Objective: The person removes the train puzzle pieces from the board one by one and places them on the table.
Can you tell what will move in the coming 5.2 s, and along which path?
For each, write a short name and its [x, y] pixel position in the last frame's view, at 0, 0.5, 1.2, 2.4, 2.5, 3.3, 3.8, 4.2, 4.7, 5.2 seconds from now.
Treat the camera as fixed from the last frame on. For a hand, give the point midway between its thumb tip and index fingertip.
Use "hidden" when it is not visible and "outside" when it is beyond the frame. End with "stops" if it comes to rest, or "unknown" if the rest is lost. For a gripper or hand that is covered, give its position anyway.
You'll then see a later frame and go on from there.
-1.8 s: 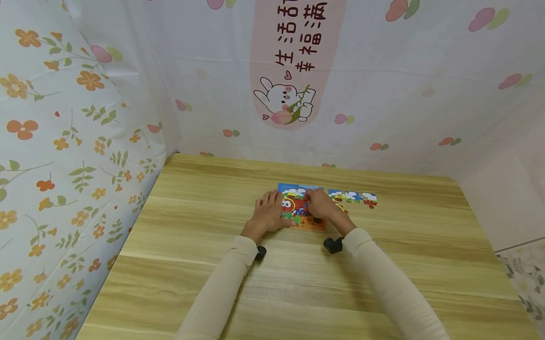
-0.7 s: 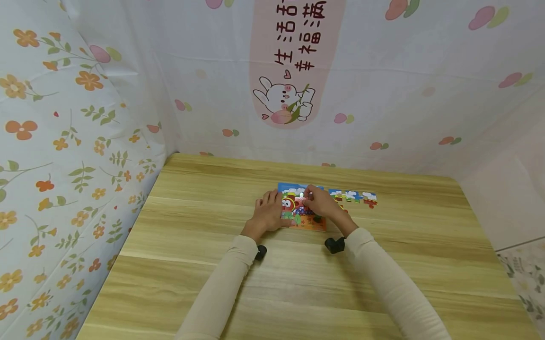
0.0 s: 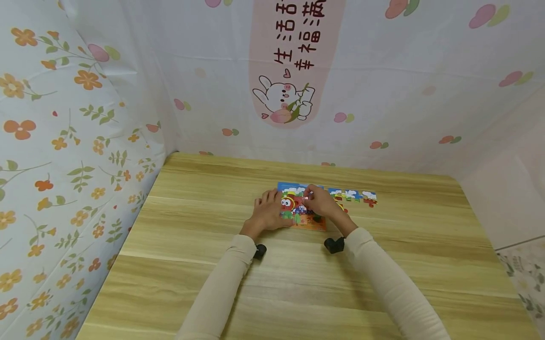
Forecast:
red and purple train center puzzle piece: [301, 204] [301, 204] [306, 203] [339, 206] [341, 205] [352, 209] stops
right hand: [306, 200] [306, 200] [312, 195] [347, 200] [349, 200] [360, 204] [364, 206] stops

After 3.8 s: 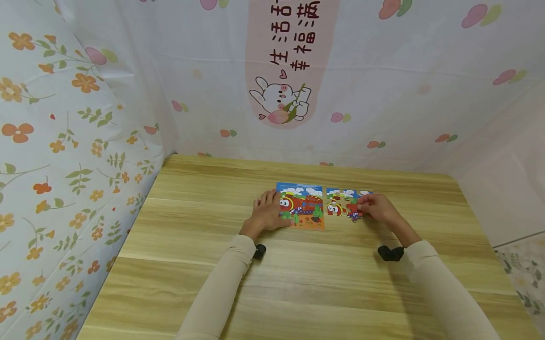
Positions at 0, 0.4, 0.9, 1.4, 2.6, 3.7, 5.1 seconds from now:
right hand: [362, 206] [362, 206] [361, 209] [361, 209] [335, 202] [317, 211] [320, 202]

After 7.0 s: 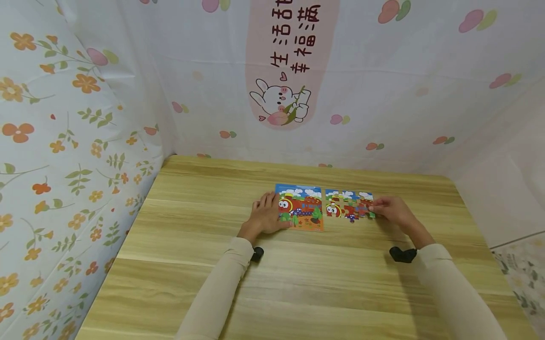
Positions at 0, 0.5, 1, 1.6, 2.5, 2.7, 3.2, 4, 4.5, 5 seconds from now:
right hand: [375, 208] [378, 212] [378, 212] [378, 212] [379, 215] [380, 215] [379, 215] [372, 209] [343, 206] [310, 210]

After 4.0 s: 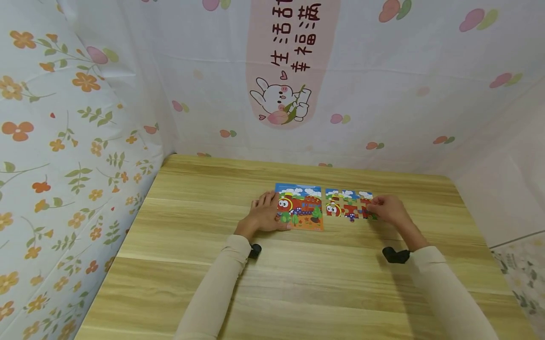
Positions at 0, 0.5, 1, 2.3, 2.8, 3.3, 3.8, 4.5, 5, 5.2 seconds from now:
green bush corner puzzle piece: [285, 219] [285, 219] [285, 219] [285, 218] [285, 218] [290, 215] [310, 214] [330, 223] [334, 225] [334, 225]
right hand: [372, 208] [343, 206] [310, 209] [291, 213] [291, 213] [296, 208] [319, 209] [338, 220] [343, 223] [344, 224]

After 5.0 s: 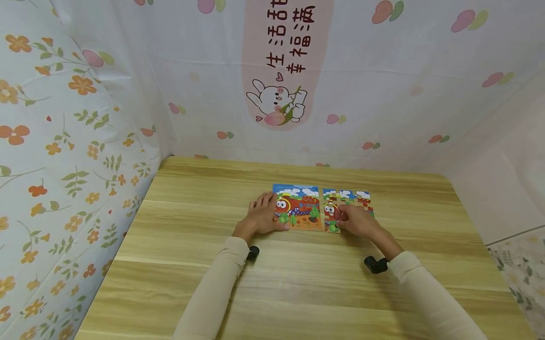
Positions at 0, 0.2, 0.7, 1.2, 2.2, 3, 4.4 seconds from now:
orange and purple train wheel puzzle piece: [297, 220] [297, 220] [297, 220] [297, 220] [297, 220] [296, 220] [307, 212]
right hand: [340, 223] [341, 223] [341, 224] [341, 223] [315, 214] [301, 222] [314, 211]

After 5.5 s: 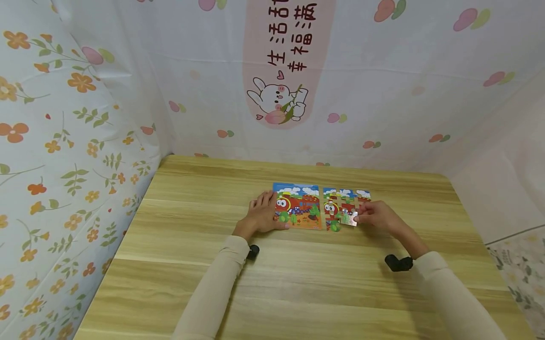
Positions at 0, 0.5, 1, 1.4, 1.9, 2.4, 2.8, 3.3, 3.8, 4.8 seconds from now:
right hand: [360, 218] [366, 225] [364, 227] [363, 226] [362, 226] [363, 225] [357, 219] [335, 213] [315, 219] [315, 218]

